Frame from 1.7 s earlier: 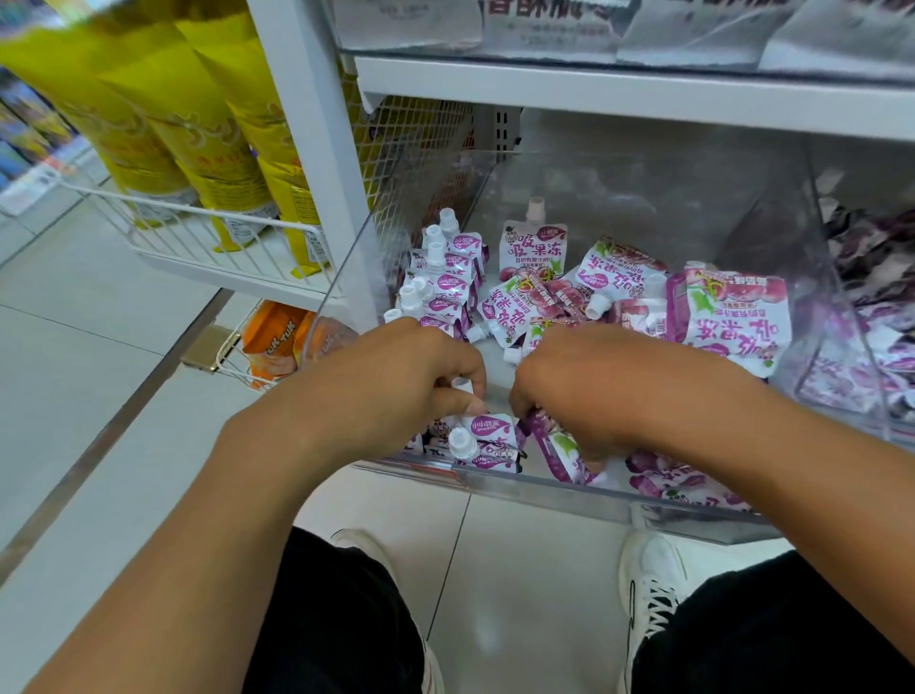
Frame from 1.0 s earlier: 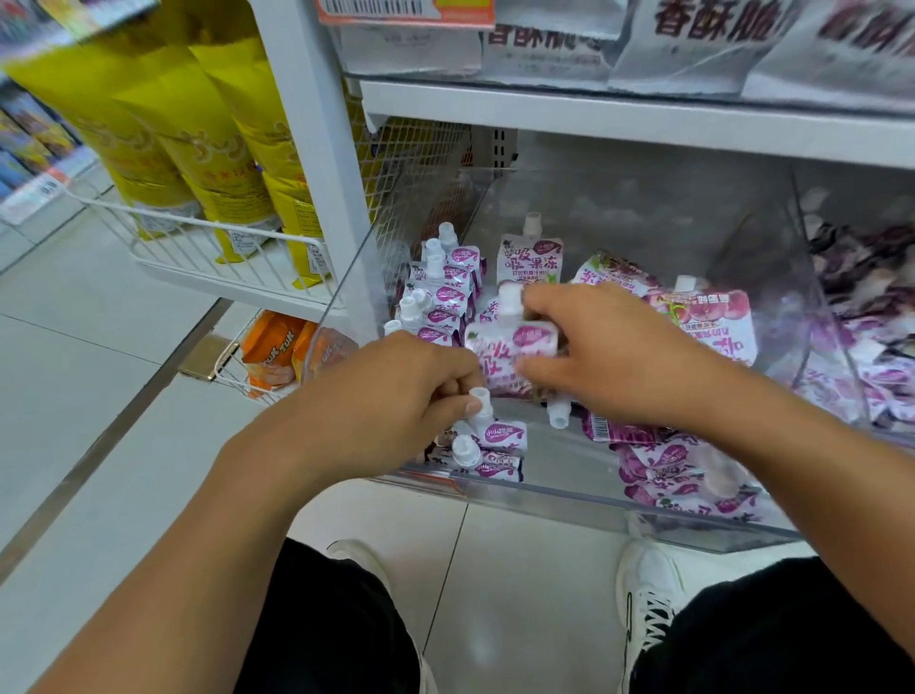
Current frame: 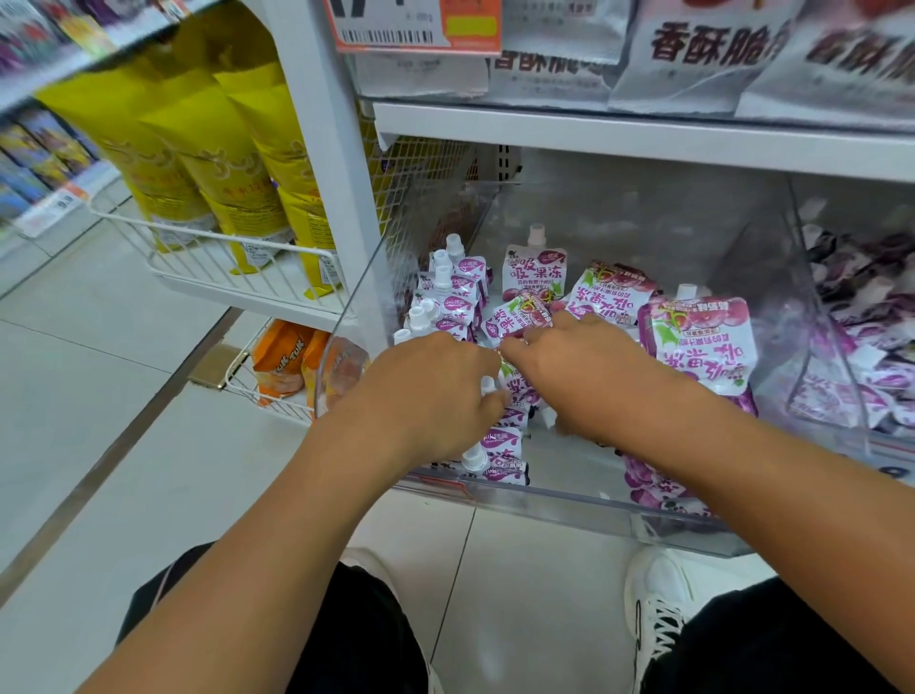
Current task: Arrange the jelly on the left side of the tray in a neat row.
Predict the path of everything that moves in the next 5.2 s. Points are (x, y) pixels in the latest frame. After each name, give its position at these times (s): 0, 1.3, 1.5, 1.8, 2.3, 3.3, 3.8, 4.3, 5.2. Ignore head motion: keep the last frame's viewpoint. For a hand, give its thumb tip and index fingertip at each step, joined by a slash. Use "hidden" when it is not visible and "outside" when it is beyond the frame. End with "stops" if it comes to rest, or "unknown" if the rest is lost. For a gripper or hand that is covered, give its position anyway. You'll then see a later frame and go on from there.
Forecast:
purple and white jelly pouch: (509, 418) (499, 392) stops
purple and white jelly pouch: (520, 384) (505, 389) (506, 382) (509, 387) (511, 381) (504, 363) stops
purple and white jelly pouch: (516, 318) (516, 318) (516, 318) (509, 344) (506, 336) (498, 341) (509, 350) hidden hidden
purple and white jelly pouch: hidden hidden (561, 376) (561, 376) (561, 376) (566, 311) (513, 332) (517, 326) hidden
purple and white jelly pouch: (535, 272) (535, 272) (535, 272) (535, 272) (535, 272) (535, 272) (535, 272) (514, 292) (521, 303)
left hand: (511, 382)/(485, 394) (511, 376)/(492, 357) (519, 375)/(490, 375) (515, 377)/(489, 369) (497, 372)/(480, 349) (486, 297)/(462, 324) (506, 313)/(475, 299) (497, 326)/(484, 328) (535, 290)/(492, 256)
right hand: (559, 396)/(518, 356) (535, 395)/(514, 395) (540, 318)/(514, 302) (518, 374)/(501, 330) (507, 327)/(540, 319) (573, 292)/(605, 273) (521, 333)/(528, 331) (514, 284)/(529, 265) (557, 325)/(600, 308)

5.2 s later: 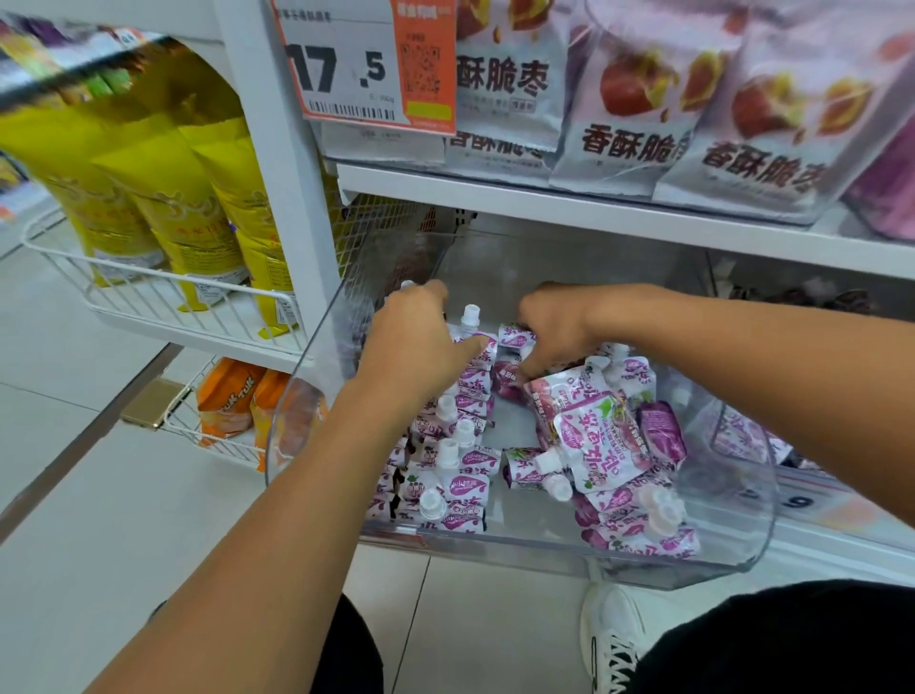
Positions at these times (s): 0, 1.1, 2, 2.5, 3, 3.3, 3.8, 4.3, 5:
purple and white jelly pouch: (476, 348) (478, 332) hidden hidden (484, 339) (483, 335) (467, 330) stops
purple and white jelly pouch: (512, 375) (517, 353) (493, 318) (487, 317) (479, 319) (474, 312) stops
left hand: (489, 336)/(449, 302) (458, 329)/(455, 323) (498, 328)/(459, 324) (455, 310)/(448, 325) (467, 311)/(447, 330) (470, 295)/(450, 314) (464, 398)/(438, 333) (406, 420)/(415, 423) (473, 458)/(434, 430)
right hand: (510, 368)/(549, 352) (524, 364)/(546, 342) (491, 316)/(503, 318) (490, 306)/(511, 314) (485, 306)/(490, 306) (499, 290)/(496, 294) (481, 265)/(468, 337) (456, 280)/(484, 323) (489, 500)/(508, 457)

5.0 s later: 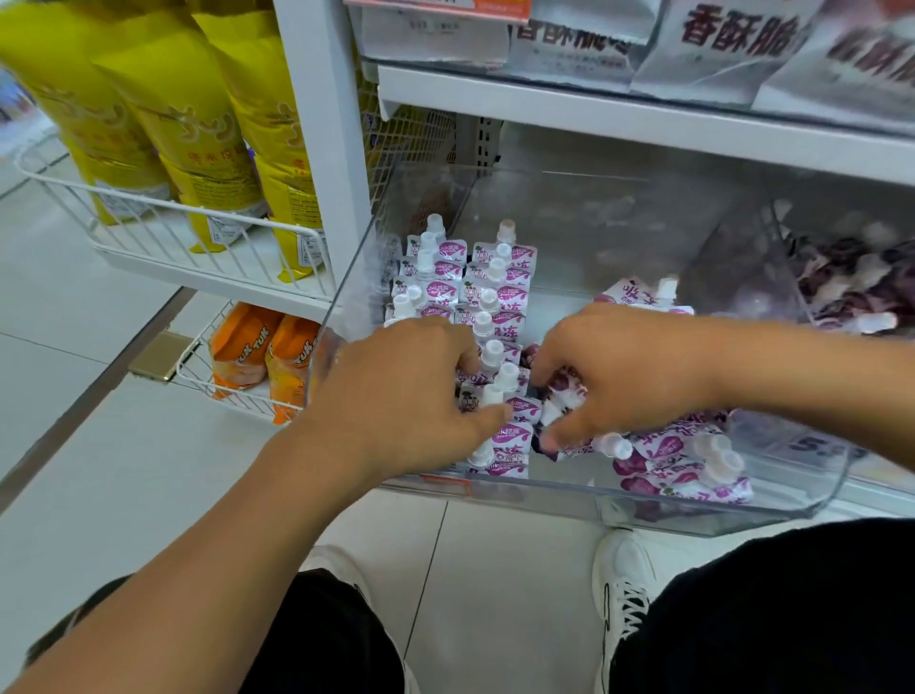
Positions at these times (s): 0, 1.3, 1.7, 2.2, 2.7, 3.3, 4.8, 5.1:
purple and white jelly pouch: hidden hidden (680, 479) (573, 458) (571, 469) (561, 470) stops
purple and white jelly pouch: hidden hidden hidden (645, 443) (622, 458) (561, 435) stops
left hand: (523, 403)/(477, 375) (507, 442)/(486, 323) (624, 426)/(589, 426) (596, 445)/(568, 423) (562, 458)/(545, 449) (567, 432)/(562, 407) (560, 404)/(563, 364) (550, 407)/(556, 381)
right hand: (538, 447)/(552, 404) (512, 327)/(508, 409) (670, 466)/(649, 425) (612, 415)/(615, 385) (618, 465)/(631, 433) (574, 431)/(558, 415) (591, 387)/(556, 392) (579, 354)/(558, 383)

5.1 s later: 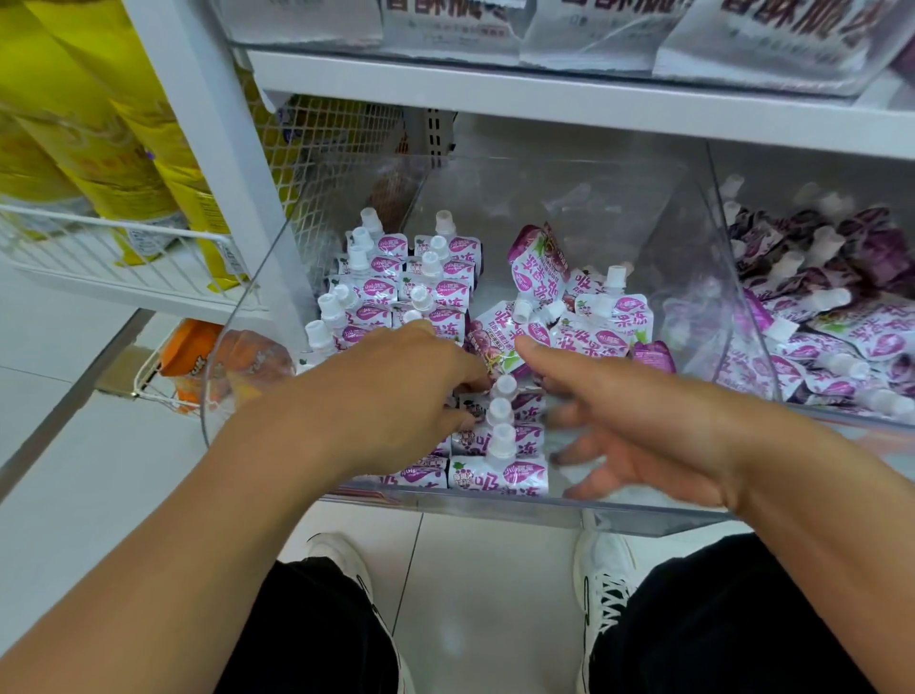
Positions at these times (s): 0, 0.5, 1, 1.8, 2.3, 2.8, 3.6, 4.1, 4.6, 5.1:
purple and white jelly pouch: (497, 336) (502, 341) (513, 362) (500, 379) (496, 381) (511, 379) stops
purple and white jelly pouch: hidden hidden hidden (509, 324) (515, 349) (520, 348) (519, 339) (514, 350) stops
purple and white jelly pouch: hidden hidden hidden (585, 374) (585, 374) (579, 374) (544, 255) (515, 318) stops
left hand: (483, 411)/(494, 382) (471, 402)/(498, 402) (479, 385)/(497, 379) (482, 350)/(478, 366) (490, 354)/(487, 345) (492, 312)/(492, 332) (523, 310)/(481, 329) (523, 289)/(478, 266) (518, 307)/(494, 307) (508, 305)/(493, 307)
right hand: (504, 355)/(498, 384) (518, 360)/(497, 305) (552, 372)/(469, 352) (534, 386)/(518, 318) (508, 353)/(501, 350) (587, 397)/(562, 332) (523, 233)/(540, 225) (534, 329)/(491, 318) (577, 407)/(552, 337) (563, 383)/(581, 361)

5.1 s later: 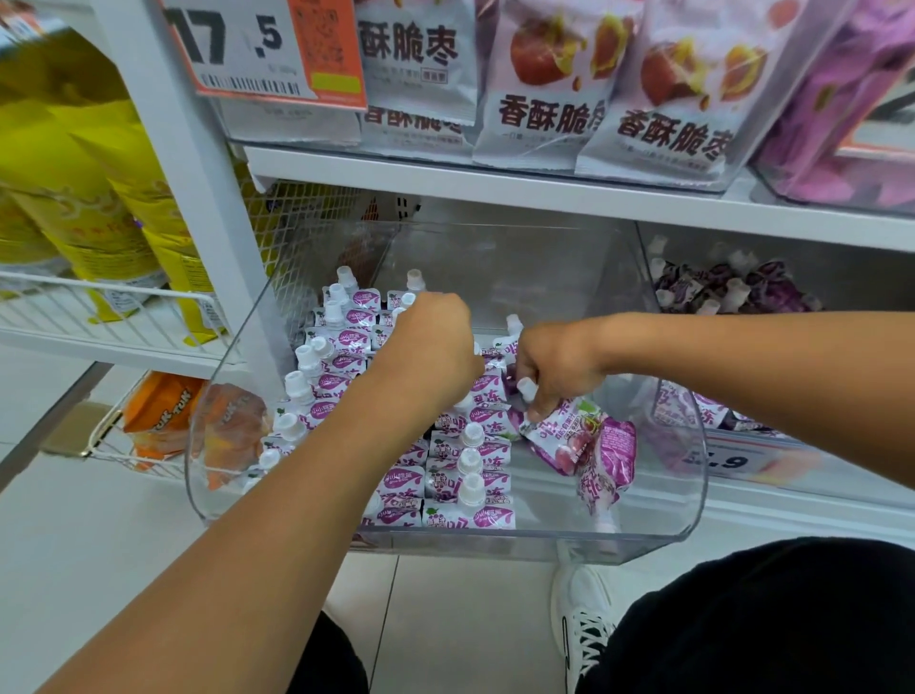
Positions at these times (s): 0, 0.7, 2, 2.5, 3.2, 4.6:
purple and white jelly pouch: (562, 431) (478, 348) stops
purple and white jelly pouch: (538, 372) (538, 372) (481, 308) (483, 321) (491, 324) (475, 325)
purple and white jelly pouch: (609, 461) (609, 461) (609, 461) (609, 461) (554, 306) (474, 308)
left hand: (473, 352)/(459, 354) (467, 315)/(438, 291) (429, 320)/(451, 321) (454, 317)/(463, 295) (484, 322)/(478, 308) (459, 332)/(452, 321)
right hand: (525, 421)/(541, 400) (464, 333)/(461, 326) (489, 325)/(481, 302) (503, 337)/(504, 332) (536, 286)/(556, 289) (498, 308)/(481, 306)

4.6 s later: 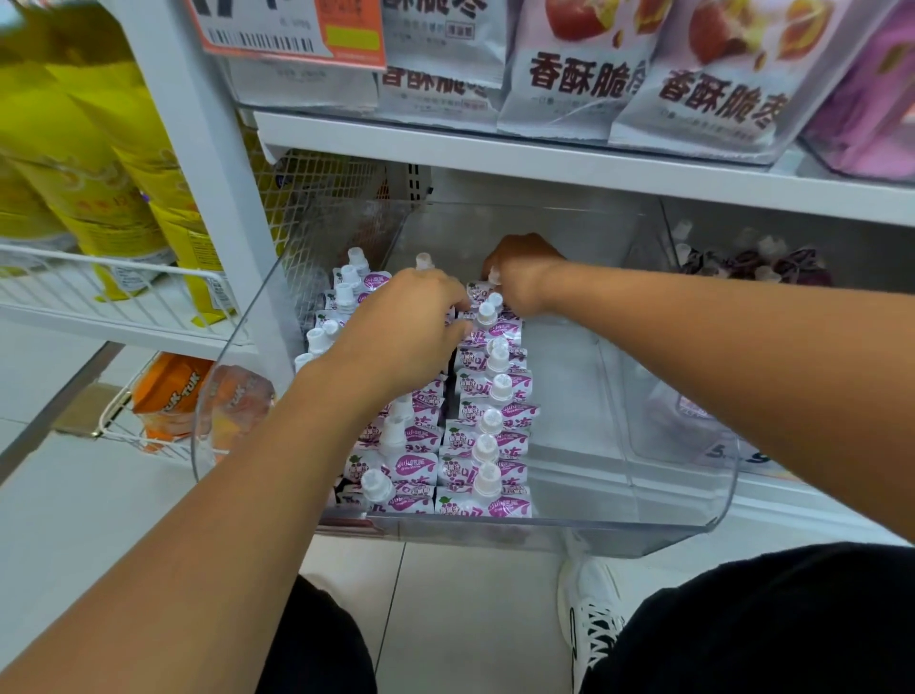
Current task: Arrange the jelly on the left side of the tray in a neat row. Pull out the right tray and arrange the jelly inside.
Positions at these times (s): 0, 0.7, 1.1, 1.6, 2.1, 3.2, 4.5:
clear plastic tray: (472, 372) (472, 372) (472, 372) (461, 392) (501, 352) (747, 394) (747, 394)
clear tray with price label: (793, 351) (793, 351) (793, 351) (793, 351) (793, 351) (904, 442) outside
purple and white jelly pouch: (489, 292) (487, 287) (487, 287) (487, 287) (528, 282) (683, 309) (683, 309)
purple and white jelly pouch: hidden hidden hidden hidden hidden (807, 439) (817, 502)
left hand: (474, 316)/(467, 305) (459, 332)/(463, 281) (458, 329)/(447, 270) (655, 579)/(605, 504) (563, 511)/(560, 505) (873, 562)/(842, 543) (842, 524)/(748, 448)
right hand: (514, 293)/(496, 291) (493, 240)/(477, 310) (516, 268)/(474, 348) (633, 412)/(625, 419) (681, 467)/(726, 508) outside (888, 411)/(826, 362)

